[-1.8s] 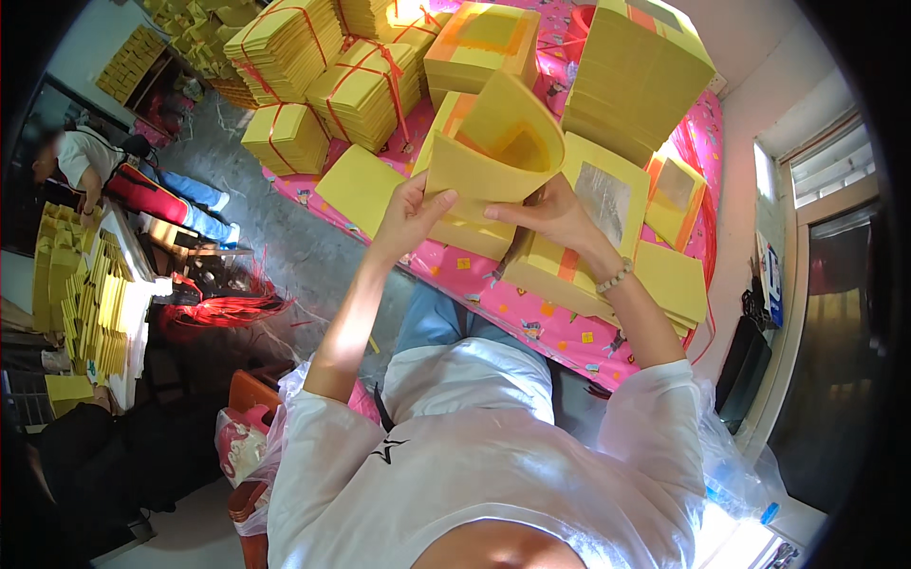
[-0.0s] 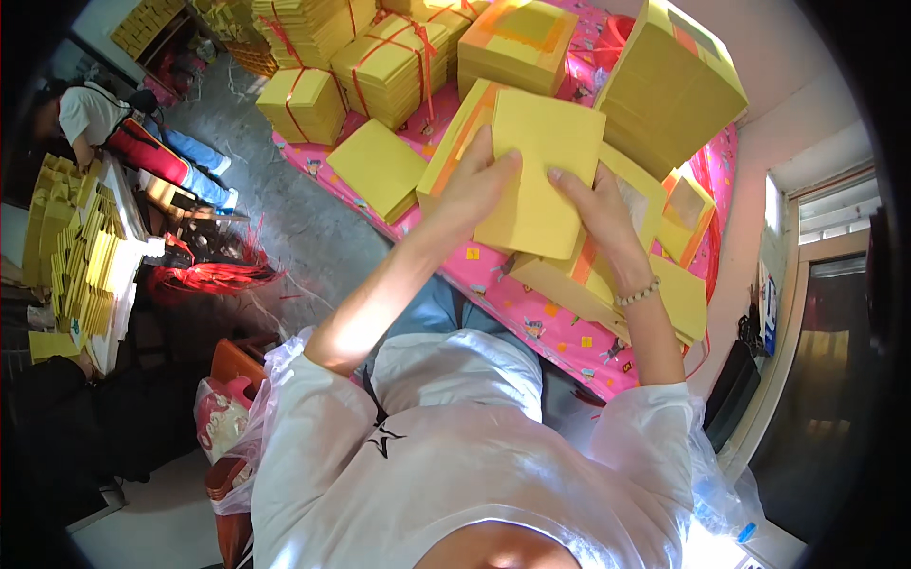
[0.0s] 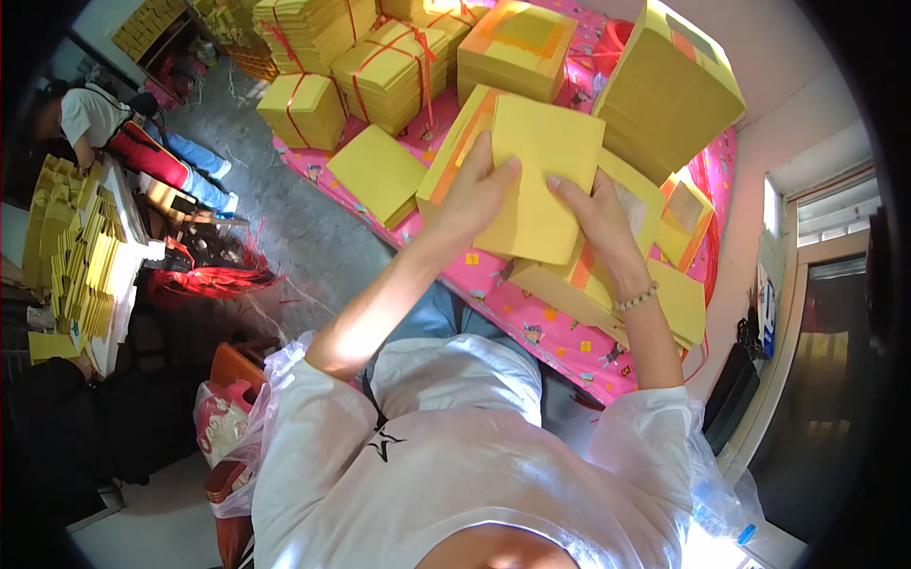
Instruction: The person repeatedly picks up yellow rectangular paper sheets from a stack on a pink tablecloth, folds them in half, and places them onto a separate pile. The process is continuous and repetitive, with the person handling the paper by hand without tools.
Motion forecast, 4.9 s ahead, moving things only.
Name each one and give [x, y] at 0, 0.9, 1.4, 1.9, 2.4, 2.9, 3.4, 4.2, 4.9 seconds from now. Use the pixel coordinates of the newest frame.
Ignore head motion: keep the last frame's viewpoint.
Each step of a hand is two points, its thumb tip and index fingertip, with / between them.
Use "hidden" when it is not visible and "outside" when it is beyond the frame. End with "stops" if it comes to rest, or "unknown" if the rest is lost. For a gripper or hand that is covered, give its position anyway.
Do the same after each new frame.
yellow paper sheet with gold foil: [539, 176] [544, 193] [527, 214] [521, 217] [505, 194] [484, 174] [460, 200] [371, 165] [376, 169]
left hand: [516, 157]/[519, 132] [513, 173]/[512, 138] [498, 182]/[500, 151] [490, 180]/[499, 157] [472, 158]/[478, 138] [449, 145]/[453, 127] [428, 172]/[432, 149] [348, 160]/[352, 155] [360, 167]/[360, 166]
right hand: [551, 176]/[548, 160] [552, 199]/[550, 172] [561, 175]/[548, 171] [547, 201]/[541, 206] [524, 201]/[520, 203] [511, 208]/[518, 218] [508, 177]/[509, 184] [520, 225]/[527, 196] [514, 237]/[525, 208]

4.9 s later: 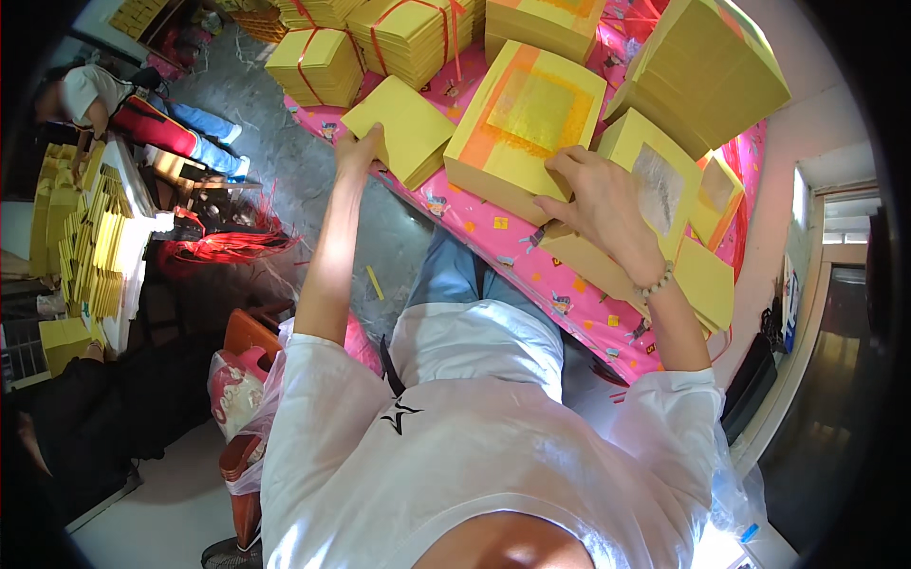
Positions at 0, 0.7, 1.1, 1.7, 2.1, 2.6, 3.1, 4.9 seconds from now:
yellow paper sheet with gold foil: [528, 115] [527, 114] [530, 109] [533, 110] [540, 103] [547, 112] [555, 104] [576, 131]
left hand: [379, 124]/[379, 123] [367, 122]/[338, 114] [465, 156]/[459, 129] [465, 156]/[460, 132] [498, 151]/[509, 126] [507, 130]/[519, 116] [516, 118]/[500, 68] [562, 117]/[565, 97]
right hand: [549, 203]/[561, 173] [555, 184]/[559, 182] [557, 175]/[560, 178] [556, 174]/[562, 176] [555, 170]/[562, 165] [580, 138]/[613, 95] [558, 148]/[565, 105] [598, 128]/[596, 106]

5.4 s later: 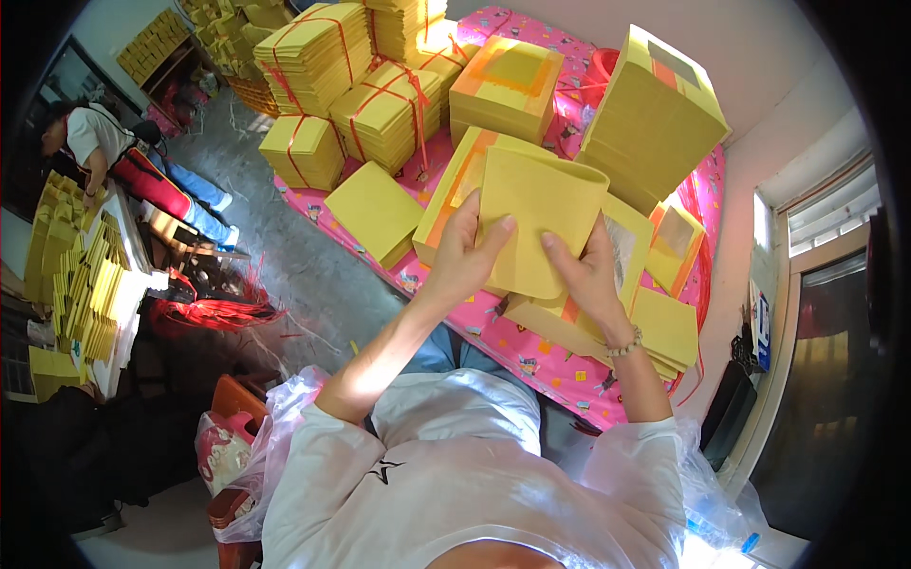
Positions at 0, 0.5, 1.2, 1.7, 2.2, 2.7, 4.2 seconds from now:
yellow paper sheet with gold foil: [537, 222] [529, 234] [500, 251] [494, 236] [486, 226] [465, 219] [374, 204]
left hand: [514, 218]/[515, 188] [500, 221]/[498, 188] [478, 229]/[485, 202] [476, 210]/[484, 195] [467, 201]/[473, 183] [442, 207]/[444, 183] [360, 204]/[357, 197]
right hand: [545, 236]/[561, 189] [544, 227]/[539, 212] [541, 222]/[532, 226] [522, 229]/[517, 239] [512, 258]/[509, 263] [508, 257]/[505, 263] [507, 279]/[511, 245]

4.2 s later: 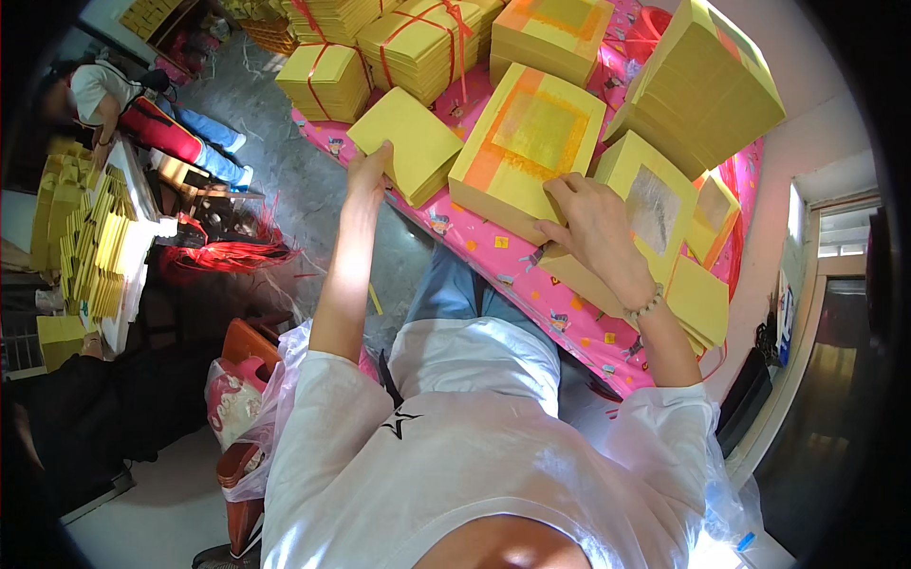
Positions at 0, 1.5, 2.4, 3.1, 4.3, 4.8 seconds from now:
yellow paper sheet with gold foil: [531, 138] [547, 123] [565, 133] [570, 154] [569, 159] [576, 163]
left hand: [388, 137]/[385, 130] [509, 173]/[517, 135] [531, 160]/[526, 117] [560, 141]/[559, 114] [560, 132]/[568, 127] [561, 136]/[567, 129]
right hand: [548, 228]/[555, 191] [566, 180]/[573, 182] [555, 199]/[567, 140] [592, 160]/[588, 139] [592, 159]/[585, 139] [593, 167]/[590, 141]

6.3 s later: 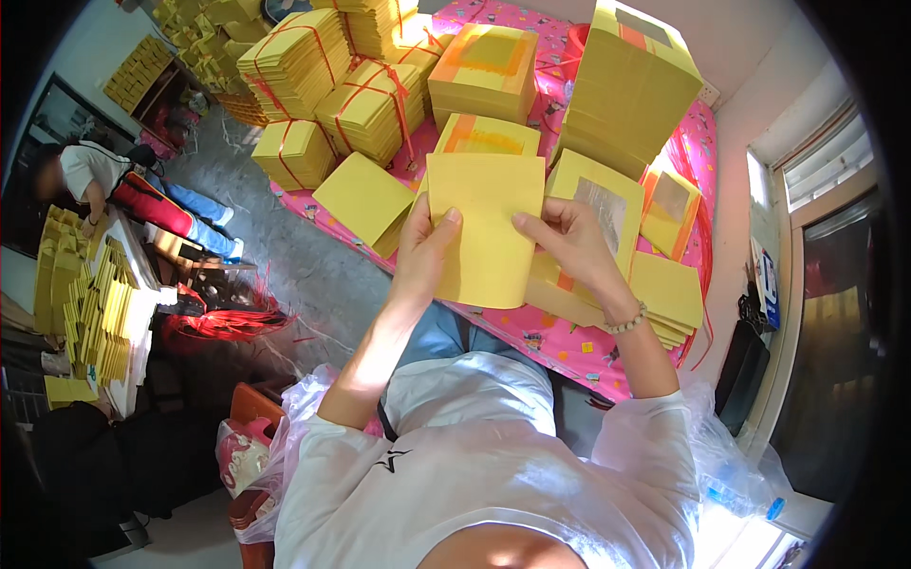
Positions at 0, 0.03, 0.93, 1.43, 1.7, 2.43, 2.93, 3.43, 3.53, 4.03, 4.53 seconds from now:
yellow paper sheet with gold foil: [484, 229] [484, 229] [453, 215] [429, 214] [434, 254] [394, 234] [353, 193] [366, 197] stops
yellow paper sheet with gold foil: [488, 138] [488, 138] [488, 138] [488, 138] [488, 138] [488, 138] [488, 138] [488, 138] [488, 138] [457, 179] [461, 179]
left hand: [461, 212]/[464, 186] [459, 211]/[463, 186] [430, 205]/[430, 177] [405, 211]/[405, 189] [420, 243]/[418, 217] [372, 234]/[374, 214] [335, 197]/[340, 189] [351, 199]/[353, 193] [351, 200]/[353, 194] [353, 200]/[348, 202] [337, 204]/[325, 210]
right hand: [522, 206]/[521, 219] [518, 215]/[518, 227] [493, 250]/[491, 252] [487, 260]/[499, 269] [488, 218]/[489, 226] [459, 274]/[467, 269] [503, 245]/[505, 215] [501, 254]/[501, 224] [501, 253]/[501, 225] [497, 241]/[505, 238] [497, 229]/[505, 229]

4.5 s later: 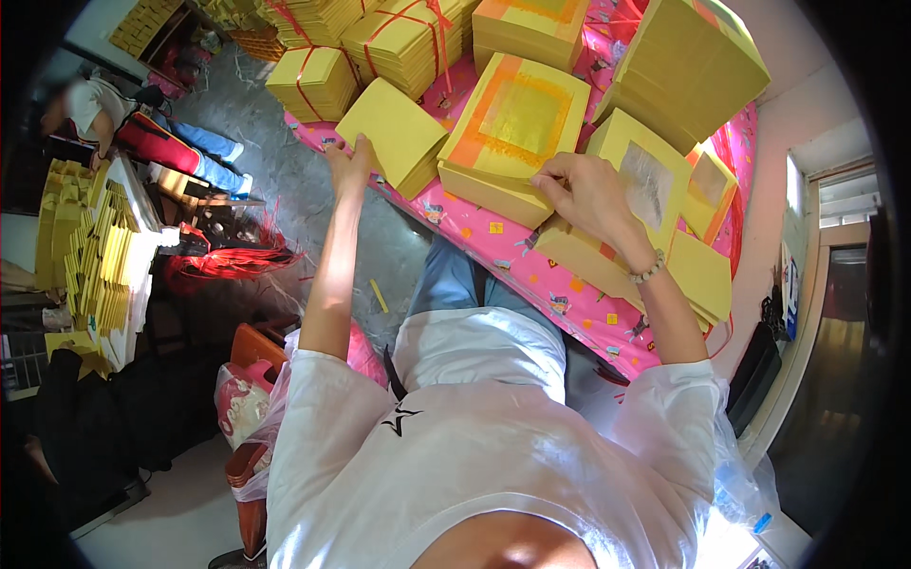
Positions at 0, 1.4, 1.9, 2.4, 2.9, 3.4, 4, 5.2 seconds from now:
yellow paper sheet with gold foil: [517, 121] [529, 122] [547, 105] [564, 110] [574, 132] [561, 139] [559, 141] [558, 157]
left hand: [360, 136]/[345, 143] [465, 163]/[463, 153] [492, 157]/[504, 141] [505, 149]/[518, 133] [535, 151]/[524, 101] [528, 115]/[534, 103] [530, 110]/[536, 97] [529, 121]/[537, 114]
right hand: [541, 181]/[548, 182] [539, 188]/[548, 184] [537, 176]/[545, 163] [556, 157]/[587, 97] [550, 161]/[553, 127] [562, 140]/[556, 122] [559, 144]/[564, 123] [575, 135]/[563, 131]

